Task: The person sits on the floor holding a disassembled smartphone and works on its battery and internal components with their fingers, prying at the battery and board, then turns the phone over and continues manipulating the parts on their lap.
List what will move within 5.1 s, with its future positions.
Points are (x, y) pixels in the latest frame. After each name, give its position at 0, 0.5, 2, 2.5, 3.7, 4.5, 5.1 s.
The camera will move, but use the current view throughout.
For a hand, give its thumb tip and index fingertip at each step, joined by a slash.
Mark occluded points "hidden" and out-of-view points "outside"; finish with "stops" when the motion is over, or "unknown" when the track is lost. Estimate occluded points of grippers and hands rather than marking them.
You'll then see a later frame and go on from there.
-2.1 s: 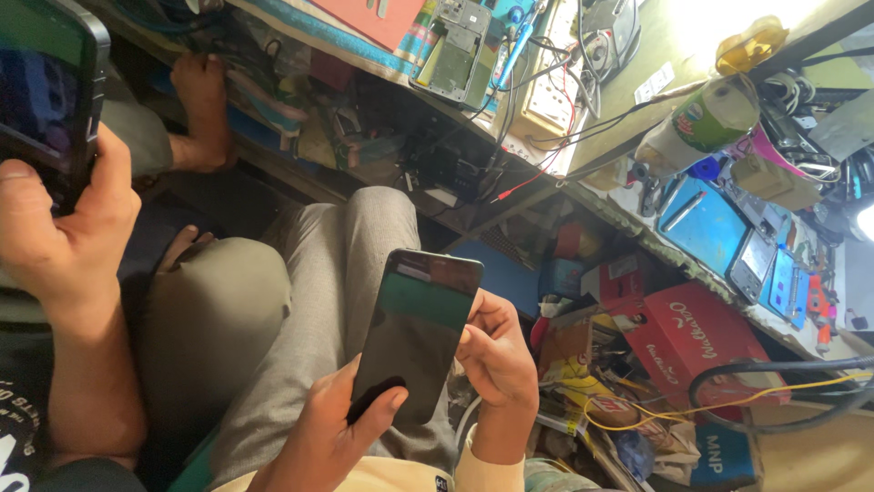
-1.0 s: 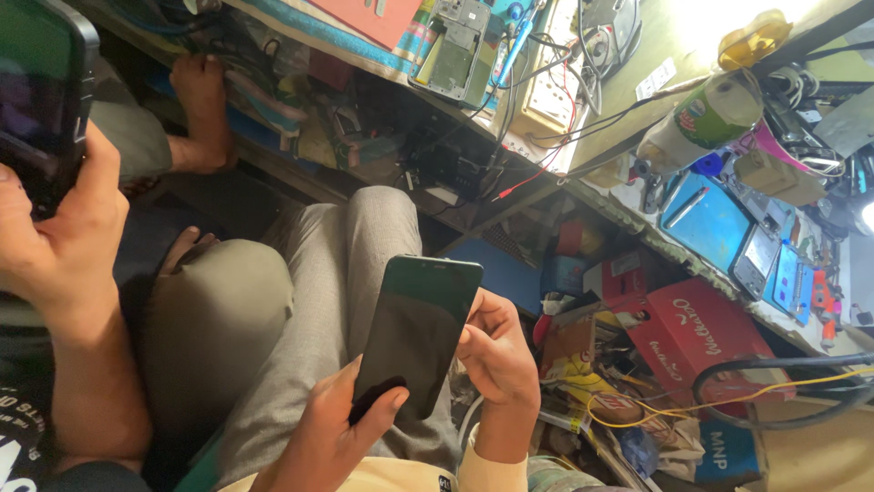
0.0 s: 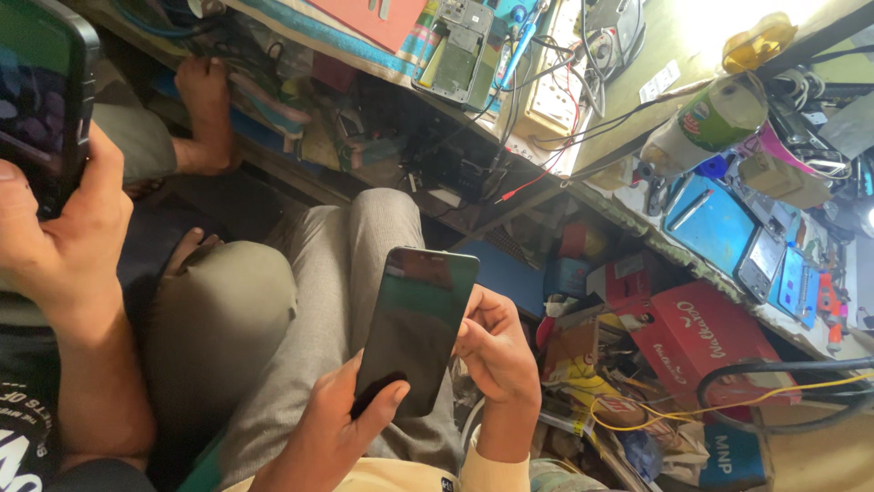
disassembled smartphone: (415, 332) (411, 331) (403, 323) (405, 329) (384, 325) (389, 329) (378, 327)
left hand: (401, 389)/(398, 355) (398, 389)/(395, 357) (392, 382)/(394, 366) (390, 385)/(389, 357) (374, 379)/(381, 363) (376, 384)/(384, 361) (366, 379)/(371, 361)
right hand: (465, 319)/(464, 323) (457, 320)/(461, 320) (452, 315)/(457, 315) (451, 321)/(455, 318) (431, 321)/(437, 319) (437, 321)/(435, 317) (428, 316)/(424, 315)

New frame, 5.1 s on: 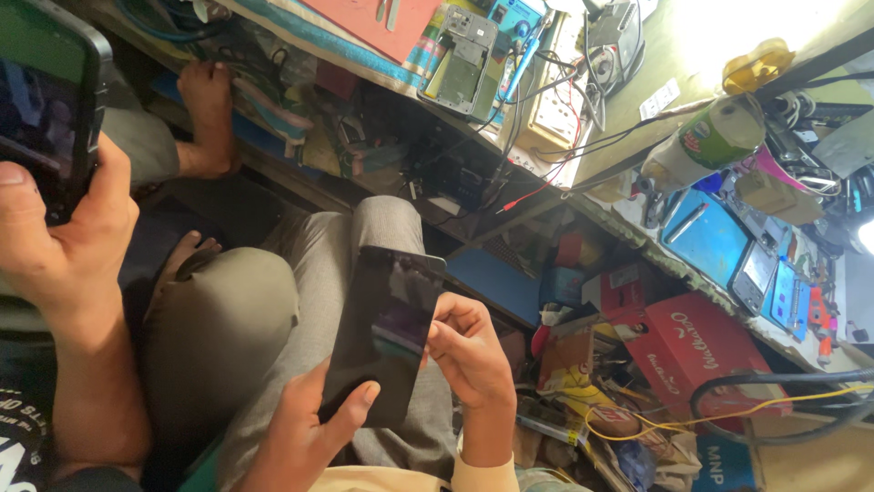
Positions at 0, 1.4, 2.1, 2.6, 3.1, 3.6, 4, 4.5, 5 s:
left hand: (370, 389)/(374, 371) (374, 391)/(380, 374) (365, 385)/(378, 368) (365, 396)/(373, 377) (367, 387)/(376, 365) (373, 387)/(380, 373) (374, 392)/(376, 372) (376, 391)/(382, 390) (370, 397)/(373, 379)

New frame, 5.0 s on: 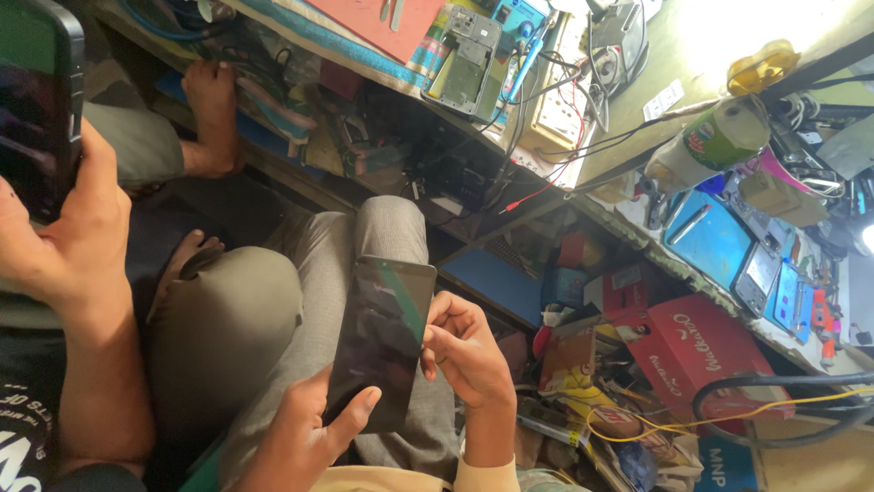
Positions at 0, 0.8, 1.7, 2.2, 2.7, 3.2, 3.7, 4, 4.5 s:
disassembled smartphone: (381, 346) (382, 348) (377, 348) (370, 344) (372, 327) (401, 314) (356, 306) (335, 305) (318, 305)
left hand: (372, 397)/(375, 379) (372, 399)/(376, 382) (368, 396)/(378, 381) (367, 390)/(373, 381) (370, 372)/(370, 348) (383, 361)/(361, 297) (365, 370)/(336, 275) (356, 359)/(335, 267) (334, 339)/(333, 267)
right hand: (427, 328)/(431, 328) (428, 329)/(434, 329) (425, 328)/(429, 328) (419, 326)/(421, 326) (373, 350)/(359, 344) (398, 330)/(384, 326) (371, 356)/(348, 310) (358, 352)/(335, 314) (322, 348)/(340, 296)

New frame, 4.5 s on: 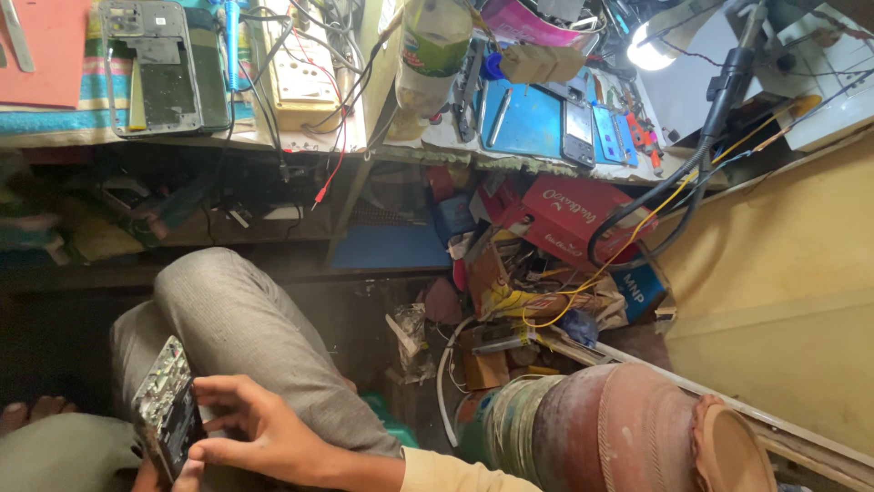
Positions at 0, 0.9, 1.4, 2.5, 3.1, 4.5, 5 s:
disassembled smartphone: (169, 410) (147, 411) (217, 393) (209, 389) (220, 382) (198, 380) (200, 378)
left hand: (215, 427)/(167, 360) (202, 423)/(162, 375) (231, 418)/(230, 376) (236, 409)/(224, 365) (247, 407)/(233, 381) (258, 414)/(224, 376) (256, 417)/(219, 365)
right hand: (198, 452)/(193, 383) (210, 440)/(200, 396) (267, 363)/(264, 333) (237, 371)/(236, 354) (236, 361)/(230, 353) (273, 415)/(255, 407) (282, 413)/(255, 406)

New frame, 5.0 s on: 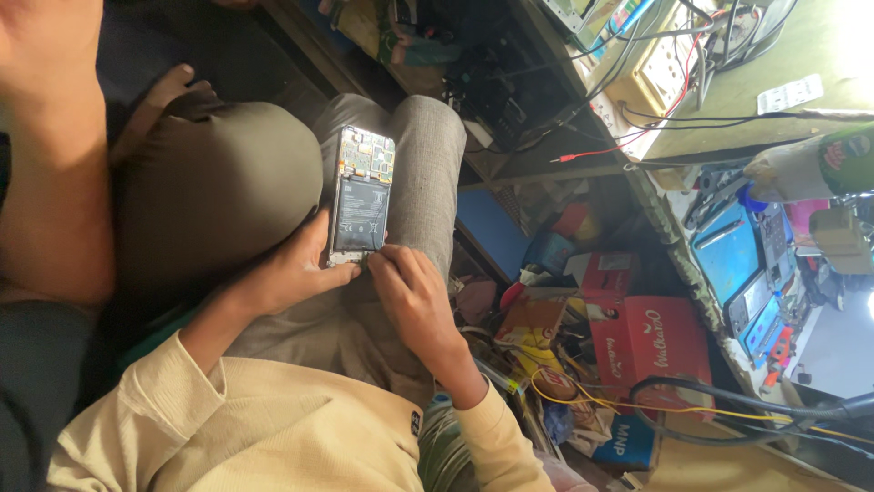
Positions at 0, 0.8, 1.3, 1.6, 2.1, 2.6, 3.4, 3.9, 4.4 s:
disassembled smartphone: (362, 200) (366, 214) (452, 160) (447, 164) (439, 166) (445, 173) (433, 163) (440, 154) (429, 154)
small green circuit board: hidden hidden (456, 280) (473, 306) (468, 301) (458, 318) (476, 298) (470, 281) (471, 273)
left hand: (372, 266)/(380, 205) (363, 288)/(381, 235) (422, 297)/(445, 190) (433, 320)/(456, 189) (420, 317)/(456, 201) (428, 331)/(453, 220) (439, 302)/(450, 182) (422, 257)/(449, 181) (426, 270)/(444, 181)
right hand: (378, 280)/(373, 257) (389, 307)/(382, 272) (458, 302)/(462, 262) (481, 281)/(492, 260) (470, 298)/(483, 277) (464, 306)/(481, 283) (471, 295)/(505, 277) (412, 292)/(501, 256) (426, 283)/(447, 268)

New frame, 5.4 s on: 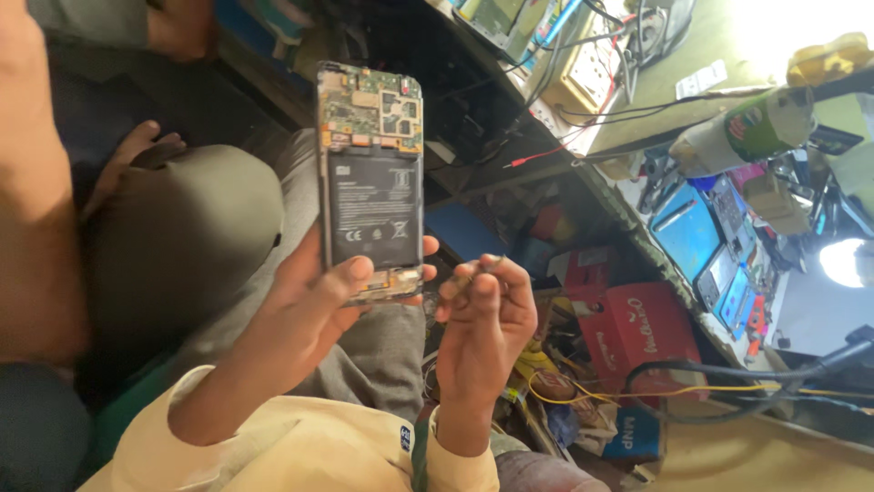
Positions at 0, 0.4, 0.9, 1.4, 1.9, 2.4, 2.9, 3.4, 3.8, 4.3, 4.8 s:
disassembled smartphone: (371, 184) (360, 194) (332, 192) (313, 185) (289, 161) (351, 204) (351, 211) (349, 210) (348, 209) (353, 220) (374, 228)
small green circuit board: (481, 269) (491, 250) outside outside outside hidden hidden hidden hidden hidden hidden
left hand: (360, 263)/(387, 203) (365, 272)/(376, 201) (339, 255)/(349, 192) (321, 239)/(316, 171) (296, 219)/(307, 167) (328, 233)/(356, 208) (331, 235)/(359, 217) (356, 277)/(360, 220) (356, 272)/(367, 228) (348, 275)/(364, 241) (351, 285)/(368, 246)
right hand: (490, 280)/(485, 263) (487, 269)/(508, 273) outside outside (383, 133)/(382, 123) (348, 262)/(373, 223) (351, 265)/(358, 236) (356, 263)/(360, 241) (355, 261)/(358, 243) (379, 235)/(376, 215) (379, 231)/(389, 223)

